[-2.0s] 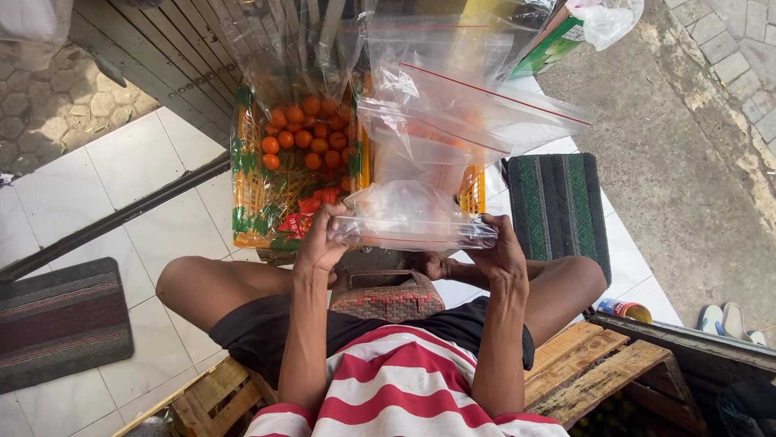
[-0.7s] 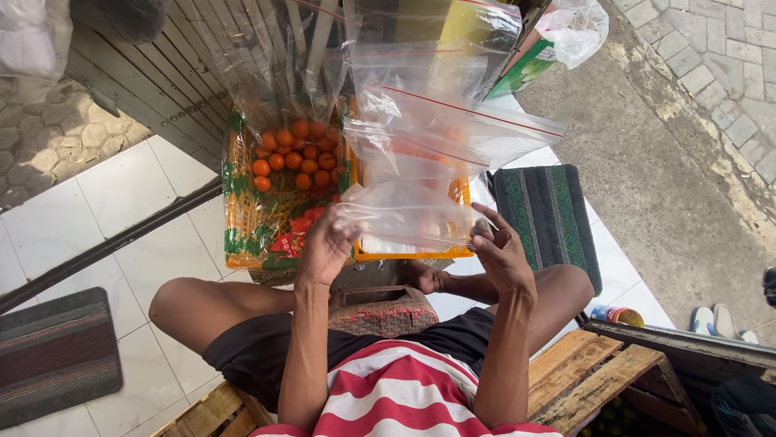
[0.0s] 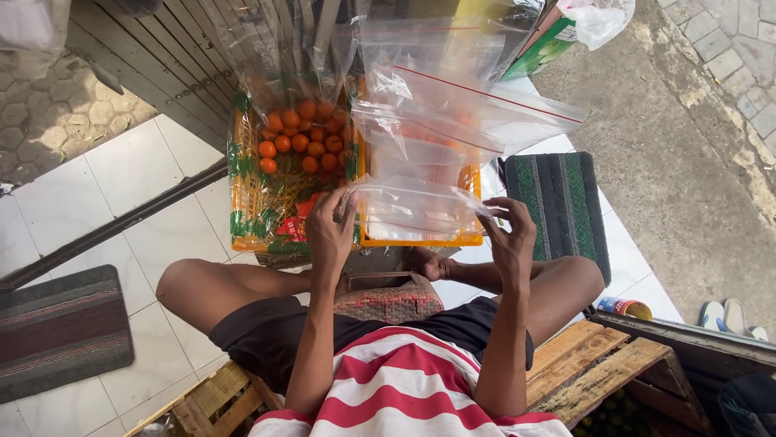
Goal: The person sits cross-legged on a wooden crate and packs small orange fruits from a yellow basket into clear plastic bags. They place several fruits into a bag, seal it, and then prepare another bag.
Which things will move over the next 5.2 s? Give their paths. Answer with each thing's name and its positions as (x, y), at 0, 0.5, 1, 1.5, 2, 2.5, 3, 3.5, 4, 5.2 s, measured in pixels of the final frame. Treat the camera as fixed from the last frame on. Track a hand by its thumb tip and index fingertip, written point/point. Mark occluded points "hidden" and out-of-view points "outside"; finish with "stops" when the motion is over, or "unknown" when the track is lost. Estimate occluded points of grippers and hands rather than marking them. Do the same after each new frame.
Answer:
clear plastic zip bag: (418, 209) (416, 214) (433, 218) (421, 226) (417, 213) (425, 210) (420, 209) (420, 215) (419, 230) (420, 208)
left hand: (355, 195)/(351, 187) (358, 203)/(353, 199) (390, 212)/(387, 209) (353, 197)/(360, 209) (351, 207)/(357, 219) (371, 205)/(361, 192) (362, 196)/(361, 192) (364, 200)/(367, 198) (357, 211)/(357, 224) (370, 203)/(352, 194)
right hand: (480, 211)/(488, 201) (480, 213)/(481, 211) (504, 199)/(493, 202) (485, 203)/(484, 222) (508, 209)/(483, 217) (476, 211)/(507, 193) (475, 207)/(479, 200) (479, 203)/(474, 197) (481, 218)/(475, 219) (469, 214)/(480, 192)

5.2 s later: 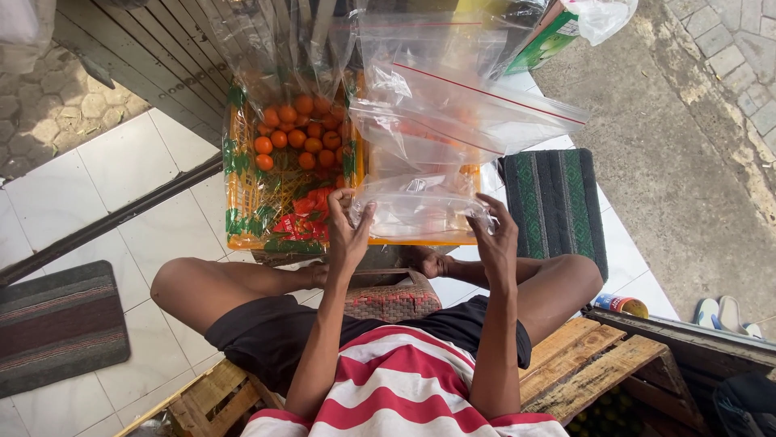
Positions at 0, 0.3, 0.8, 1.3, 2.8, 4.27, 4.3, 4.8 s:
left hand: (368, 203)/(350, 193) (360, 201)/(351, 191) (368, 207)/(368, 194) (363, 203)/(363, 198) (379, 249)/(358, 220) (369, 197)/(361, 191) (369, 197)/(362, 192) (368, 207)/(372, 210)
right hand: (468, 214)/(480, 192) (453, 222)/(472, 212) (488, 214)/(488, 198) (466, 206)/(471, 204) (442, 259)/(459, 217) (470, 203)/(473, 191) (471, 203)/(474, 191) (469, 205)/(460, 220)

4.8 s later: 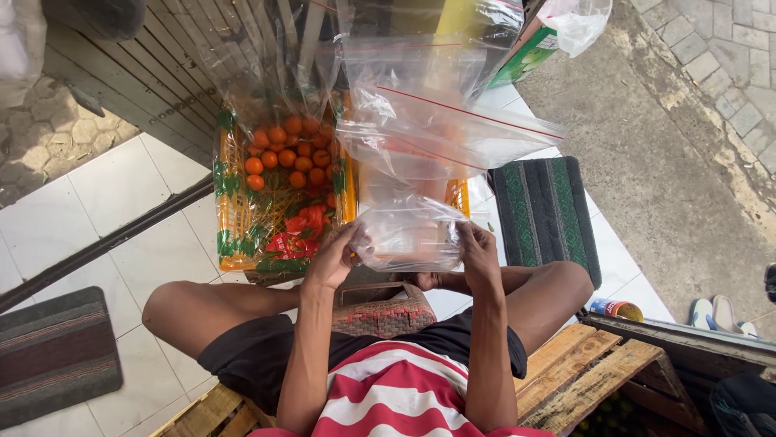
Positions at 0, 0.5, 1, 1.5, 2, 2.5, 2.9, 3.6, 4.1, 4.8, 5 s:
left hand: (359, 224)/(363, 227) (339, 224)/(349, 226) (338, 227)/(350, 224) (339, 228)/(346, 226) (347, 241)/(346, 235) (359, 255)/(349, 210) (364, 224)/(354, 211) (385, 242)/(353, 199) (84, 289)/(96, 261) (337, 205)/(333, 186) (334, 207)/(335, 192)
right hand: (457, 219)/(450, 233) (455, 226)/(428, 238) (474, 247)/(462, 229) (477, 225)/(467, 217) (489, 224)/(465, 223) (482, 230)/(472, 229) (459, 220)/(464, 218) (463, 208)/(467, 207) (459, 212)/(460, 217) (446, 209)/(453, 211) (450, 208)/(454, 210)

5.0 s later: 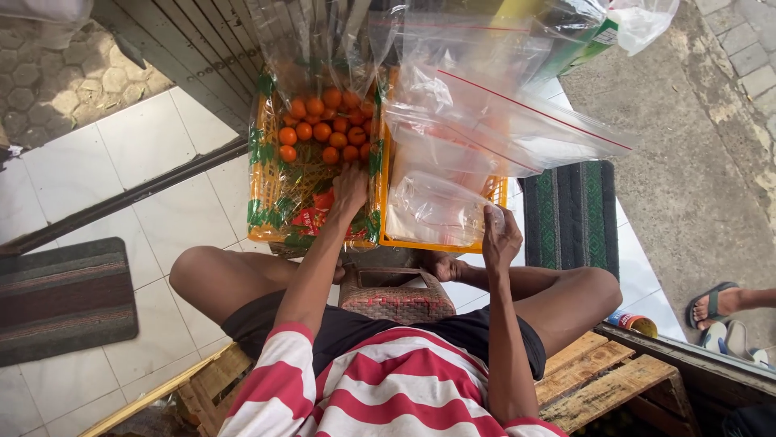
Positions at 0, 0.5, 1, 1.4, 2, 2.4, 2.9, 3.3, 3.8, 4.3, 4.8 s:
small orange with green stem: (366, 179) (370, 171) (426, 208) hidden hidden hidden hidden hidden (405, 213) stops
small orange: (330, 155) (330, 155) (330, 155) (330, 155) (330, 155) (330, 155) (330, 155) (330, 155) (330, 155) (331, 155) (373, 159)
left hand: (362, 187)/(364, 172) (379, 179)/(360, 159) (431, 218)/(427, 201) (421, 214)/(430, 200) (409, 213)/(411, 219) (403, 217)/(404, 225) (411, 216)/(408, 223) (422, 215)/(426, 217) (274, 143)/(274, 124) (336, 161)/(328, 146) (377, 166)/(370, 152)
right hand: (489, 204)/(490, 206) (488, 204)/(487, 206) (487, 205)/(484, 208) (486, 208)/(482, 212) (477, 210)/(479, 213) (469, 204)/(478, 201) stops

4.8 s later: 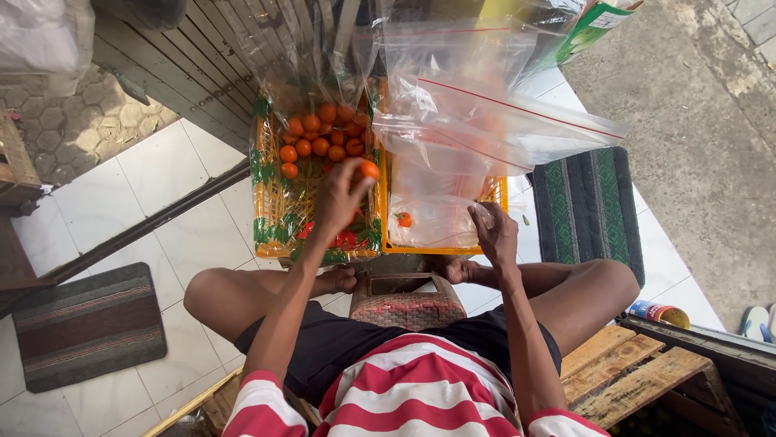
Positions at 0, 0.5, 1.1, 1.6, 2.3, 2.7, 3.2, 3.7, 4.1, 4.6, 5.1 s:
small orange: (366, 170) (427, 213) stops
small orange with leaf: (350, 167) (350, 167) (350, 167) (350, 167) (350, 167) (343, 167) (439, 221) stops
left hand: (371, 177)/(364, 164) (417, 221)/(424, 207) (419, 214)/(424, 214) (337, 144)/(345, 155) (353, 180)/(349, 166) (350, 176)/(338, 161) (435, 232)/(436, 213) (444, 229)/(442, 207) (442, 231)/(444, 218) (336, 157)/(339, 144) (340, 169)/(328, 156)

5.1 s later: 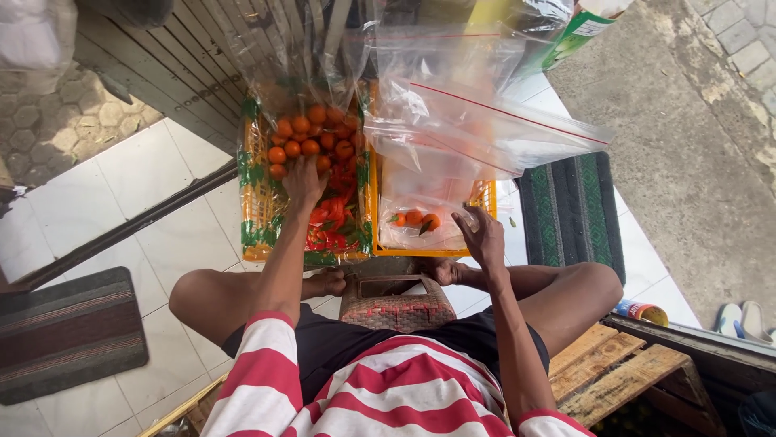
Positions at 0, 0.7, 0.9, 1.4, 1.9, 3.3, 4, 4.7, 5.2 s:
small orange: (323, 163) (333, 170) (383, 195) (437, 218) (443, 225) (452, 225) stops
small orange: (276, 171) (276, 171) (276, 171) (276, 171) (276, 171) hidden hidden (437, 211) (451, 216)
left hand: (329, 171)/(318, 157) (337, 174)/(321, 160) (393, 208)/(388, 180) (436, 232)/(434, 204) (440, 234)/(441, 214) (287, 168)/(283, 160) (276, 192)/(283, 173) (442, 226)/(440, 203) (466, 230)/(460, 213)
right hand: (453, 214)/(461, 211) (453, 214)/(461, 212) (453, 214)/(461, 212) (455, 220)/(462, 210) (461, 233)/(461, 195) (460, 223)/(460, 203) (460, 222)/(459, 202) (463, 232)/(460, 190) (468, 229)/(458, 191)

